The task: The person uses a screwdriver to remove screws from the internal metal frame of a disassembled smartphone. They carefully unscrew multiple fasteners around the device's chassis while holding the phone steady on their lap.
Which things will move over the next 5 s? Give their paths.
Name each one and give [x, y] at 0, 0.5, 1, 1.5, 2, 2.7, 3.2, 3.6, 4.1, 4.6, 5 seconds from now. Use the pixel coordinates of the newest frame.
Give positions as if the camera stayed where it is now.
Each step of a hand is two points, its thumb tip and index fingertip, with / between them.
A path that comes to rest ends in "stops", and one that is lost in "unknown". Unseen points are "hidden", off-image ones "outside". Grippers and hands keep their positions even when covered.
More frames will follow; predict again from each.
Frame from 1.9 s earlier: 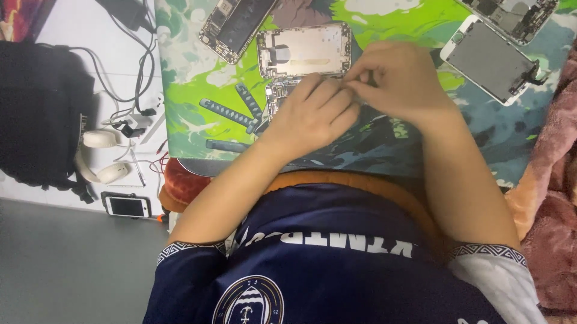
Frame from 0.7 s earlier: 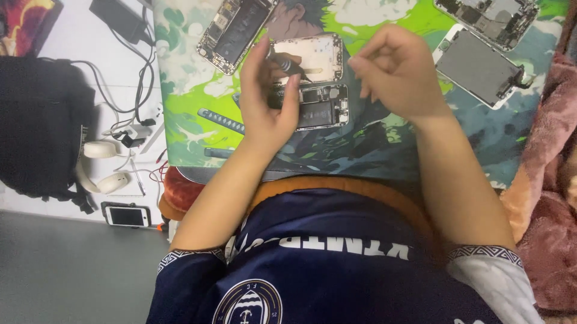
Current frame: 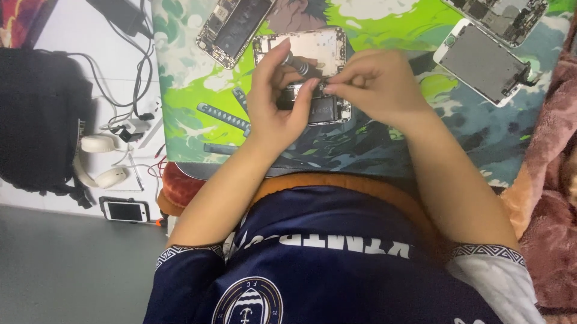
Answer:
gray precision screwdriver: [300, 66] [305, 73] [323, 80] [324, 81] [325, 82] [303, 77] [310, 79] [321, 87] [334, 93] [341, 98] hidden
left hand: [313, 80]/[288, 47] [318, 85]/[302, 52] [328, 92]/[325, 60] [316, 115]/[338, 82] [329, 89]/[329, 63] [314, 84]/[295, 59] [322, 86]/[306, 61] [330, 96]/[323, 69] [340, 104]/[338, 80] [341, 105]/[347, 84] [330, 118]/[354, 102]
right hand: [325, 87]/[329, 86] [341, 77]/[342, 81] [337, 88]/[345, 89] [338, 86]/[351, 90] [337, 87]/[349, 90] [333, 88]/[335, 87] [331, 91]/[331, 90] [335, 84]/[337, 83] [336, 84]/[339, 87] [349, 87]/[343, 92] [345, 84]/[342, 90]

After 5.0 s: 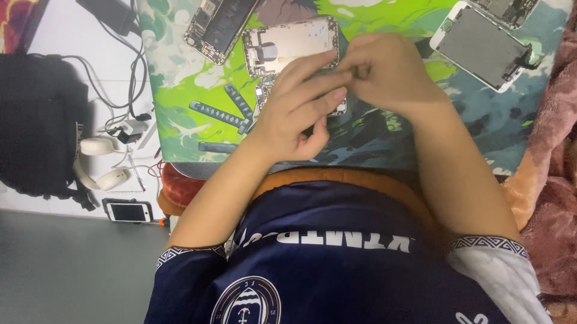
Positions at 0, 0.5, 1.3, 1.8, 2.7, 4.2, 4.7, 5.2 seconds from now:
gray precision screwdriver: hidden hidden [331, 87] [327, 84] hidden [325, 84] [320, 82] [320, 80]
left hand: [324, 112]/[347, 95] [312, 108]/[340, 90] [335, 96]/[337, 73] [333, 93]/[329, 66] [329, 118]/[357, 110] [332, 94]/[328, 70] [326, 93]/[319, 65] [327, 90]/[317, 62]

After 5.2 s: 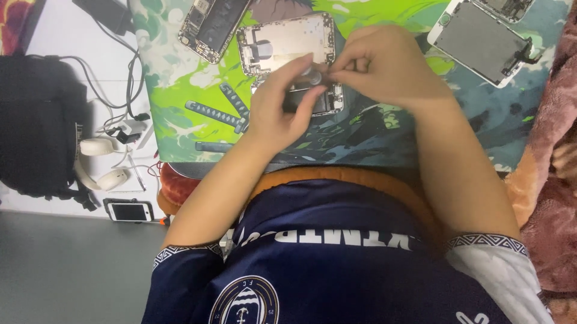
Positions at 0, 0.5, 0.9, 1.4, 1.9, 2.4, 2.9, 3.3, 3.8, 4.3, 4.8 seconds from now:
gray precision screwdriver: [314, 77] [315, 79] [313, 76] [310, 73] [293, 62] [288, 62] [315, 81] [303, 73] [289, 66] [287, 68] [280, 64]
left hand: [321, 88]/[310, 59] [321, 90]/[312, 61] [315, 101]/[335, 77] [317, 82]/[305, 50] [304, 76]/[277, 47] [300, 76]/[276, 47] [322, 93]/[312, 66] [312, 83]/[297, 57] [300, 76]/[275, 52] [299, 77]/[277, 55] [291, 74]/[260, 51]
right hand: [325, 75]/[331, 78] [326, 71]/[334, 79] [332, 73]/[335, 79] [325, 74]/[329, 75] [321, 81]/[324, 78] [328, 62]/[332, 68] [328, 71]/[332, 71] [325, 73]/[329, 72] [316, 78]/[321, 77] [316, 83]/[315, 79] [322, 71]/[327, 69]

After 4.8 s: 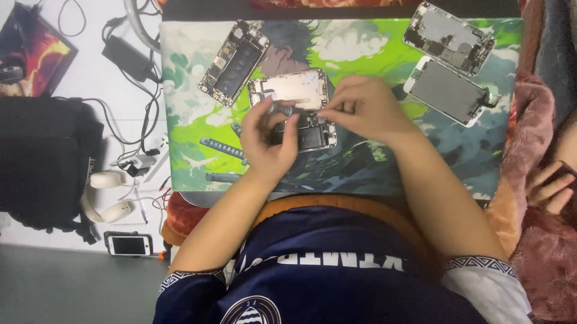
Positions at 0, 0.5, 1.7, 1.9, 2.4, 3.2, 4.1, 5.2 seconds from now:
gray precision screwdriver: [285, 109] [310, 125] hidden hidden hidden [321, 120] [324, 124] [314, 117]
left hand: [293, 117]/[270, 99] [312, 132]/[308, 118] [320, 133]/[336, 120] [316, 141]/[339, 132] [333, 136]/[337, 118] [326, 128]/[322, 109] [326, 129]/[327, 114] [322, 127]/[311, 105]
right hand: [319, 115]/[323, 113] [326, 106]/[327, 110] [332, 111]/[342, 118] [327, 115]/[337, 114] [337, 110]/[339, 118] [330, 121]/[339, 122] [331, 119]/[340, 122] [327, 128]/[335, 126]

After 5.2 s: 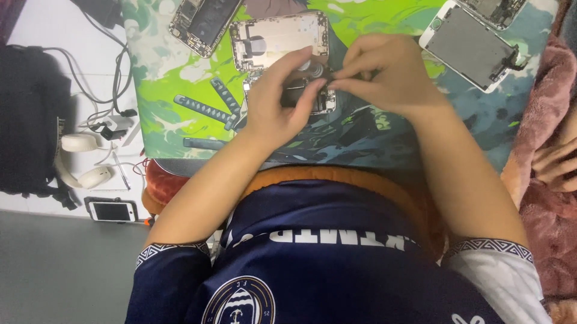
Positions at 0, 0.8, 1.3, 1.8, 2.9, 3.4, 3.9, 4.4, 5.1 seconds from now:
gray precision screwdriver: [312, 67] [292, 65] [288, 62] [278, 61] [322, 76] hidden hidden hidden [323, 68]
left hand: [321, 81]/[309, 51] [303, 73]/[274, 63] [297, 70]/[267, 56] [289, 65]/[266, 38] [328, 88]/[322, 61] [318, 99]/[349, 82] [320, 101]/[351, 81] [334, 89]/[344, 74] [329, 81]/[324, 51]
right hand: [327, 84]/[336, 82] [332, 62]/[339, 70] [329, 67]/[338, 73] [340, 56]/[341, 65] [331, 71]/[339, 73] [332, 69]/[339, 74] [331, 68]/[349, 76] [339, 68]/[344, 76] [333, 72]/[339, 76]

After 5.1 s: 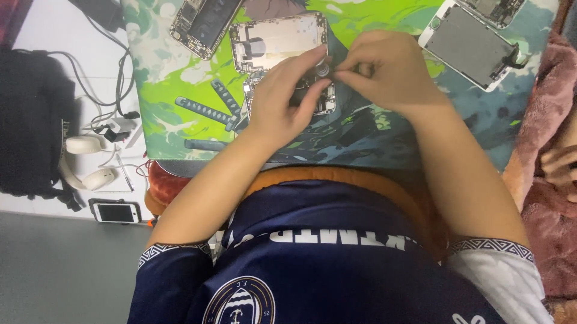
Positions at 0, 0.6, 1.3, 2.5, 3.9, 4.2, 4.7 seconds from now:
gray precision screwdriver: [322, 68] [320, 69] [317, 69] [297, 64] hidden hidden [321, 79]
left hand: [328, 82]/[322, 52] [310, 97]/[348, 80] [324, 82]/[315, 53] [307, 76]/[280, 50] [315, 97]/[338, 85] [309, 108]/[338, 98] [326, 90]/[325, 64]

